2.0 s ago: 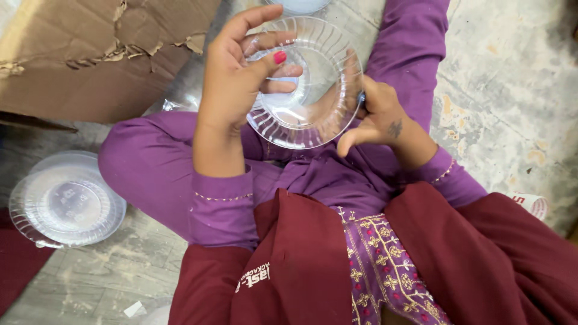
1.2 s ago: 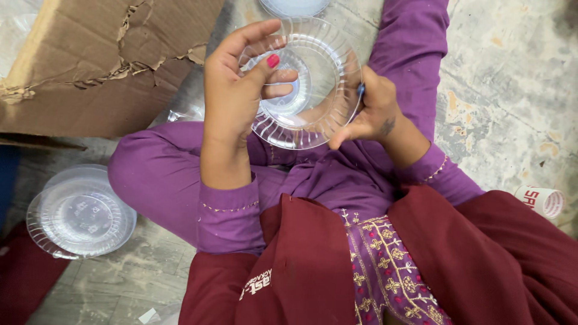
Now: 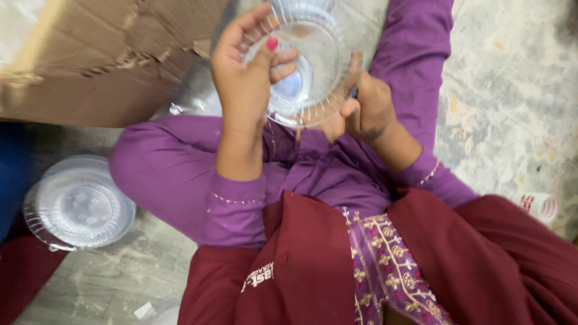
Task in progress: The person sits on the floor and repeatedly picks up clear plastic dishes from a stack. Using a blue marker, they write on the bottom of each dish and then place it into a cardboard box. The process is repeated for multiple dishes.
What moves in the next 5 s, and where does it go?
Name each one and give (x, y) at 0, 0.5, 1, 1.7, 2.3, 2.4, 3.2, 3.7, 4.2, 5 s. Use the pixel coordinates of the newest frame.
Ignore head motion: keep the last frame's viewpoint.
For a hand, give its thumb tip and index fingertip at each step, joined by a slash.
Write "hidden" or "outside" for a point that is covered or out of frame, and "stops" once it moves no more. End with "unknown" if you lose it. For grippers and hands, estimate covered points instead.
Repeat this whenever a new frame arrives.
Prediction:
blue pen-like tool: (354, 93) (340, 86) (361, 82) (357, 84) (358, 81) (361, 80) (370, 59) (364, 67) (375, 78) (375, 81)
clear plastic dish: (294, 61) (289, 51) (293, 38) (302, 76) (316, 107) (315, 107) (327, 71) (316, 98) (313, 74) (310, 81)
left hand: (272, 47)/(263, 13) (266, 35)/(259, 6) (260, 30)/(249, 2) (300, 41)/(295, 20) (330, 67)/(326, 58) (322, 63)/(318, 53) (298, 91)/(281, 73) (305, 49)/(282, 23) (298, 45)/(290, 10) (304, 43)/(301, 11)
right hand: (342, 113)/(357, 63) (320, 100)/(337, 76) (342, 64)/(345, 71) (340, 88)/(349, 90) (341, 89)/(350, 94) (345, 87)/(354, 94) (359, 62)/(370, 67) (350, 73)/(357, 83) (385, 46)/(363, 61) (354, 124)/(354, 79)

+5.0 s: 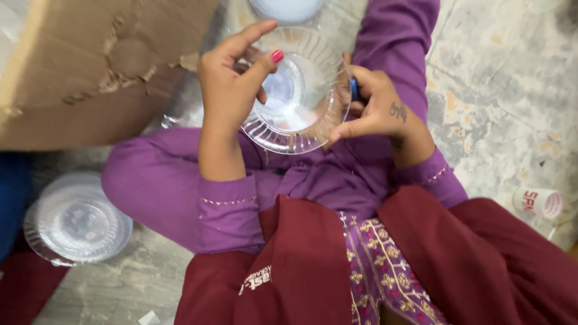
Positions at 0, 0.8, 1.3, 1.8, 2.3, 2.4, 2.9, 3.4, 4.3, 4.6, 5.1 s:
blue pen-like tool: (354, 88) (320, 58) (318, 64) (315, 57) (319, 43) (321, 42) (346, 34) (343, 38) (339, 35) (338, 34) (339, 41)
clear plastic dish: (289, 90) outside stops
clear plastic dish: (280, 92) (280, 92) (286, 77) (288, 74) (290, 72) (290, 71) (307, 8) (302, 15) (291, 13) stops
left hand: (277, 55)/(271, 22) (269, 85)/(244, 77) (266, 69)/(254, 68) (293, 70)/(258, 54) (278, 52)/(265, 43) (274, 48)/(265, 42) (264, 23)/(256, 5) (265, 30)/(249, 2) (255, 31)/(244, 6) (253, 31)/(242, 7) (255, 34)/(244, 12)
right hand: (335, 133)/(332, 87) (306, 69)/(320, 61) (303, 80)/(319, 69) (302, 74)/(315, 56) (313, 59)/(310, 48) (313, 54)/(310, 46) (332, 8)/(332, 8) (323, 15)/(327, 6) (319, 13)/(321, 4) (318, 11)/(320, 2) (318, 17)/(320, 8)

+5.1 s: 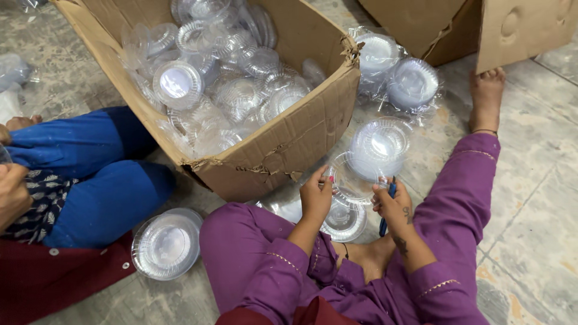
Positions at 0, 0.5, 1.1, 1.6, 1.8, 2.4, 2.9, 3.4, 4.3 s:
blue pen-like tool: (387, 206) (385, 209) (383, 211) (366, 214) (372, 211) (359, 219) (338, 233) (376, 236) (371, 247)
clear plastic dish: (356, 179) (350, 189) (348, 216) (334, 199) (336, 235) (326, 193) (332, 185) (323, 206) (316, 226)
left hand: (329, 180)/(327, 166) (325, 178)/(329, 164) (329, 191)/(345, 179) (315, 176)/(315, 169) (337, 201)/(343, 196) (300, 170)/(305, 164) (299, 175)/(300, 166) (312, 180)/(313, 161) (312, 198)/(316, 176)
right hand: (375, 186)/(379, 181) (374, 189)/(382, 174) (367, 199)/(362, 184) (353, 199)/(361, 179) (354, 211)/(351, 195) (348, 203)/(366, 182) (332, 220)/(371, 202) (383, 225)/(365, 217) (340, 294)/(358, 243)

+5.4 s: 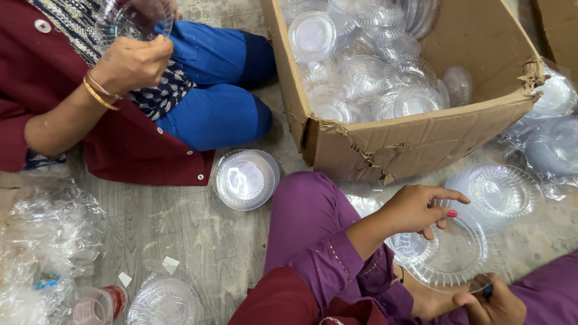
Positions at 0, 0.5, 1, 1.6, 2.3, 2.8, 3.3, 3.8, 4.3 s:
blue pen-like tool: (487, 291) (488, 291) (486, 293) (485, 294) (484, 294) (487, 282) (480, 285) (524, 303) (507, 316)
clear plastic dish: (444, 250) (447, 250) (452, 251) (452, 251) (444, 252) (445, 241) (428, 246) (442, 247) (436, 266)
left hand: (454, 215)/(468, 202) (453, 215)/(467, 202) (454, 216)/(467, 203) (456, 216)/(467, 203) (446, 218)/(459, 206) (450, 214)/(459, 202) (437, 218)/(446, 204) (472, 221)/(475, 203) (479, 241)/(489, 227)
right hand: (456, 296)/(470, 283) (459, 296)/(474, 288) (462, 297)/(473, 290) (463, 293)/(474, 290) (468, 290)/(472, 289) (459, 278)/(479, 279) (461, 281)/(475, 280) (540, 305)/(510, 291) outside/(499, 320)

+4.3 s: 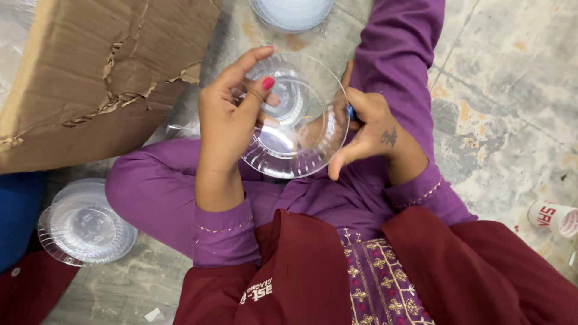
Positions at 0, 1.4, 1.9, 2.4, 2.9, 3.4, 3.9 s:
blue pen-like tool: (350, 111) (339, 112) (333, 85) (331, 89) (316, 98) (365, 109) (498, 197)
clear plastic dish: (285, 116) (294, 77) (285, 36) outside stops
clear plastic dish: (278, 99) (278, 99) (278, 99) (280, 105) (287, 113) (300, 116) (446, 137)
left hand: (271, 79)/(267, 49) (253, 68)/(230, 36) (255, 64)/(231, 39) (276, 108)/(245, 90) (254, 109)/(250, 100) (239, 115)/(239, 104) (426, 223)/(340, 210)
right hand: (337, 174)/(349, 119) (325, 130)/(329, 93) (323, 61)/(321, 74) (315, 67)/(315, 74) (304, 110)/(318, 92) (346, 105)/(342, 87) (496, 173)/(503, 133)

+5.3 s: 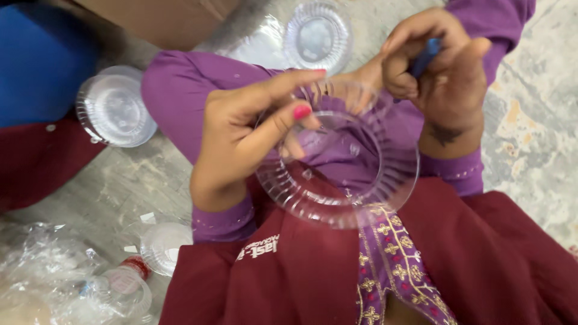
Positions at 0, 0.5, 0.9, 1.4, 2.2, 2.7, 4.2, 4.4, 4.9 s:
blue pen-like tool: (424, 57) (397, 109) (391, 116) (407, 128) (408, 130) (418, 143) (409, 146) (408, 154) (406, 152)
clear plastic dish: (337, 153) (348, 172) (349, 174) (351, 175) (347, 175) (344, 172) (331, 167) (323, 159) (324, 152)
left hand: (301, 102)/(311, 69) (338, 123)/(364, 96) (341, 126)/(359, 103) (349, 123)/(367, 100) (344, 125)/(360, 96) (332, 123)/(350, 92) (315, 115)/(325, 90) (305, 112)/(312, 83) (298, 105)/(302, 79)
right hand: (475, 65)/(393, 55) (462, 204)/(397, 122) (456, 203)/(381, 123) (461, 213)/(410, 136) (462, 223)/(403, 137) (450, 224)/(416, 140) (420, 233)/(405, 145) (411, 226)/(402, 149) (406, 205)/(405, 151)

